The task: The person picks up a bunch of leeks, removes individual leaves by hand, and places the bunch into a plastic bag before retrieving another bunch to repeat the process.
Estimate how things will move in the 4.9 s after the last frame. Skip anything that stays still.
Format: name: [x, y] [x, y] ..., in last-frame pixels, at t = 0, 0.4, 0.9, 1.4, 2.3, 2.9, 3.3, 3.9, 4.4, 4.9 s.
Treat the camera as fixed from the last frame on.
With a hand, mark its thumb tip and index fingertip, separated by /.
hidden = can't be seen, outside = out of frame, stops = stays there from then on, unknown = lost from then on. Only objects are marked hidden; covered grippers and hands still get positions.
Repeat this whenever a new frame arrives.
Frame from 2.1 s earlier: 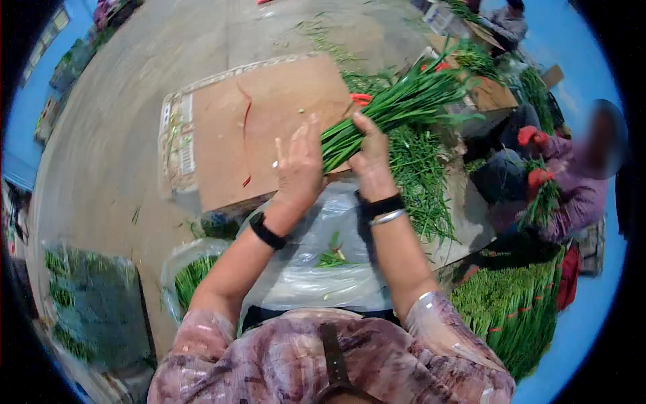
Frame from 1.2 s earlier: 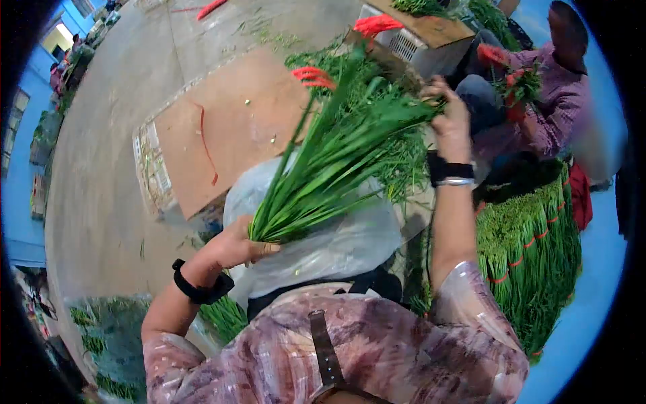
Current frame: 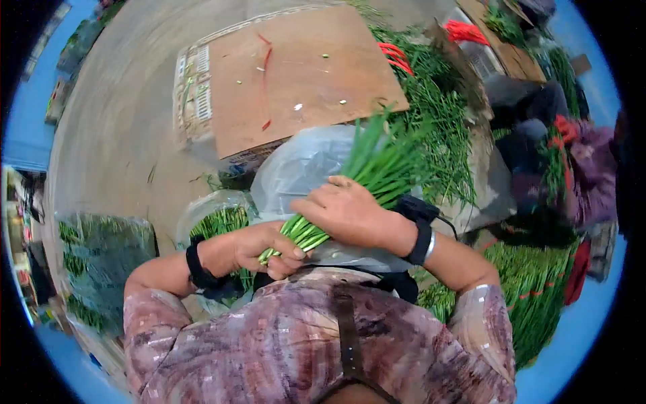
slim bunch of trimmed green leeks: [353, 192] [302, 95] [309, 132] [318, 123] [282, 49] [261, 62] [260, 68] [247, 83] [229, 96] [229, 96]
left hand: [302, 255]/[306, 255] [248, 106]/[289, 139] [280, 118]/[293, 68] [306, 85]/[304, 84] [306, 96]/[278, 80] [269, 73]/[268, 56] [276, 69]/[265, 52] [207, 247]/[199, 251] [192, 233]/[185, 234] [202, 231]/[190, 235]
right hand: [318, 220]/[301, 205] [298, 101]/[292, 94] [303, 142]/[288, 140] [317, 143]/[317, 73] [290, 60]/[280, 48] [285, 67]/[273, 52] [284, 69]/[270, 48] [279, 71]/[261, 44] [277, 62]/[269, 42] [281, 67]/[278, 49]

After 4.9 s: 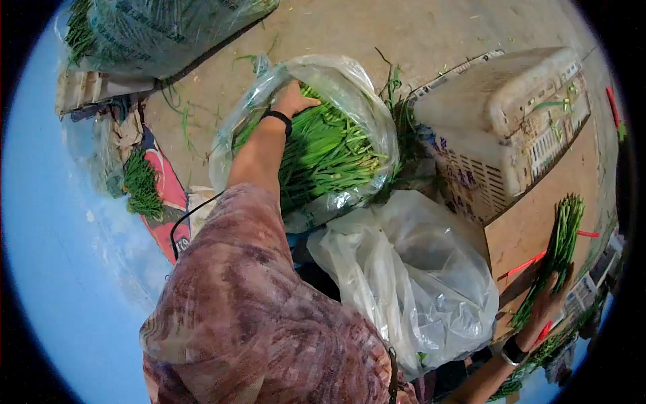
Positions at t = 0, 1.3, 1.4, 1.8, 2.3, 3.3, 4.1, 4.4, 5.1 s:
thick bunch of leafy green leeks: hidden [283, 143] [280, 143] [277, 149] [259, 153] [283, 172] [304, 187] [304, 193] [257, 282]
left hand: [317, 102]/[299, 78] [318, 115]/[305, 92] [314, 119]/[301, 99] [314, 126]/[303, 109] [293, 129]/[282, 110] [324, 185]/[318, 156] [332, 149]/[336, 148] [328, 175]/[341, 165] [246, 108]/[263, 112]
right hand: [557, 273]/[572, 263] [552, 294]/[565, 283] [552, 296]/[565, 285] [560, 309]/[574, 294] [502, 321]/[534, 290] [329, 164]/[342, 157] [333, 161]/[345, 157] [339, 162]/[348, 159] [353, 307]/[372, 290]

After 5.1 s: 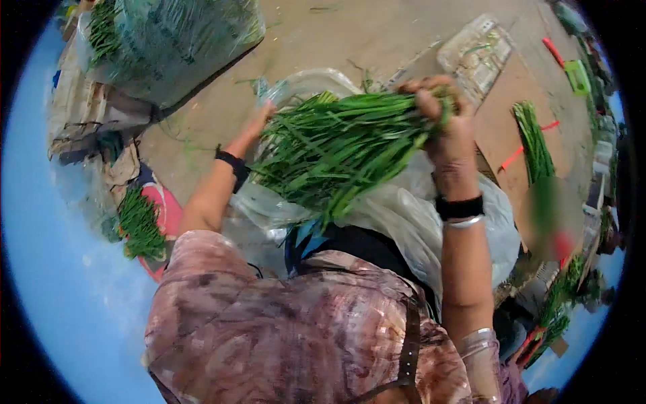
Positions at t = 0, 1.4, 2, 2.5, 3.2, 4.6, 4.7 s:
thick bunch of leafy green leeks: [348, 141] hidden [537, 331] [519, 325] [521, 311] [508, 291] [508, 291]

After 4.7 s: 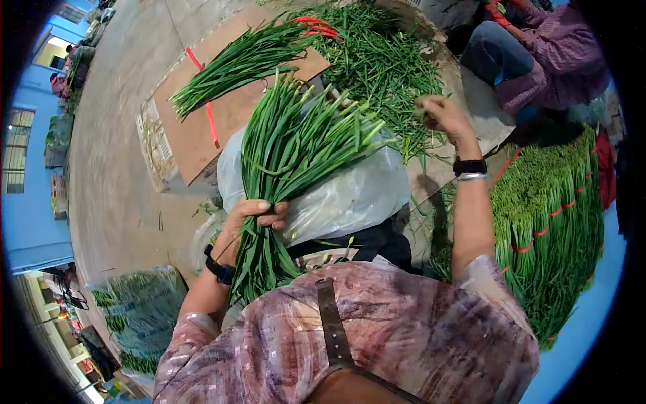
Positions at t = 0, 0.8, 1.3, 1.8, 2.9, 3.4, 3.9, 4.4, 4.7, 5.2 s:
left hand: [266, 202]/[277, 202] [265, 202]/[284, 186] [266, 201]/[284, 185] [267, 203]/[284, 188] [267, 203]/[288, 189] [266, 200]/[284, 192] [263, 202]/[284, 186] [271, 212]/[286, 193] [264, 215]/[277, 197] [273, 213]/[282, 196]
right hand: [418, 112]/[417, 109] [394, 114]/[392, 109] [365, 117]/[380, 112] [417, 99]/[430, 105] [406, 136]/[407, 139] [355, 121]/[356, 124] [384, 156]/[378, 146] [356, 89]/[359, 88] [369, 140]/[371, 138] [363, 106]/[372, 101]

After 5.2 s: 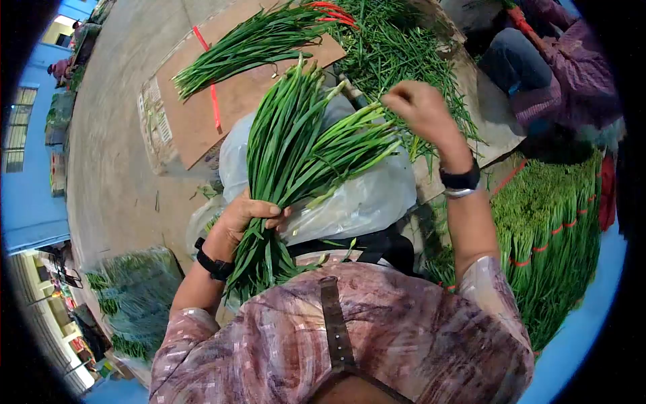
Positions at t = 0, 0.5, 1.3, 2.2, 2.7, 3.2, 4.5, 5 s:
thick bunch of leafy green leeks: [289, 165] [287, 166] [287, 171] [280, 170] [285, 166] [285, 167] [304, 164] [305, 164]
left hand: [276, 211]/[287, 192] [275, 212]/[287, 188] [276, 213]/[287, 193] [263, 200]/[288, 180] [269, 205]/[289, 185] [275, 211]/[291, 187] [285, 214]/[289, 182] [285, 214]/[293, 182]
right hand: [381, 103]/[391, 98] [367, 133]/[366, 128] [342, 129]/[344, 123] [368, 145]/[364, 139] [426, 108]/[427, 107] [368, 120]/[375, 120] [423, 121]/[417, 120] [384, 126]/[374, 114]

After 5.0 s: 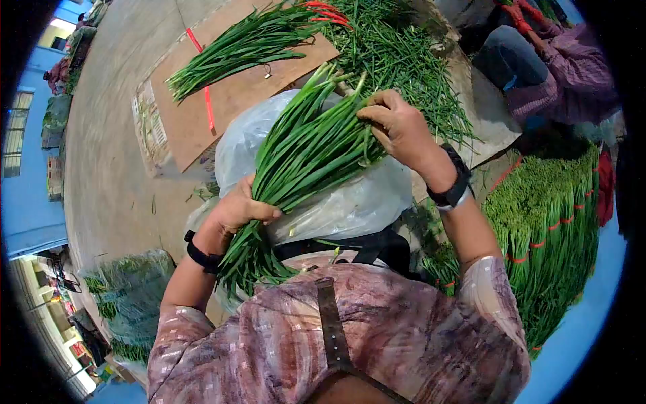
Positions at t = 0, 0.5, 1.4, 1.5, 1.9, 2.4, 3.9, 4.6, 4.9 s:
right hand: [377, 125]/[366, 113] [395, 111]/[383, 104] [378, 113]/[374, 102] [395, 104]/[391, 102] [387, 135]/[383, 114] [380, 147]/[369, 142] [396, 107]/[396, 103] [394, 110]/[392, 108] [401, 108]/[396, 103]

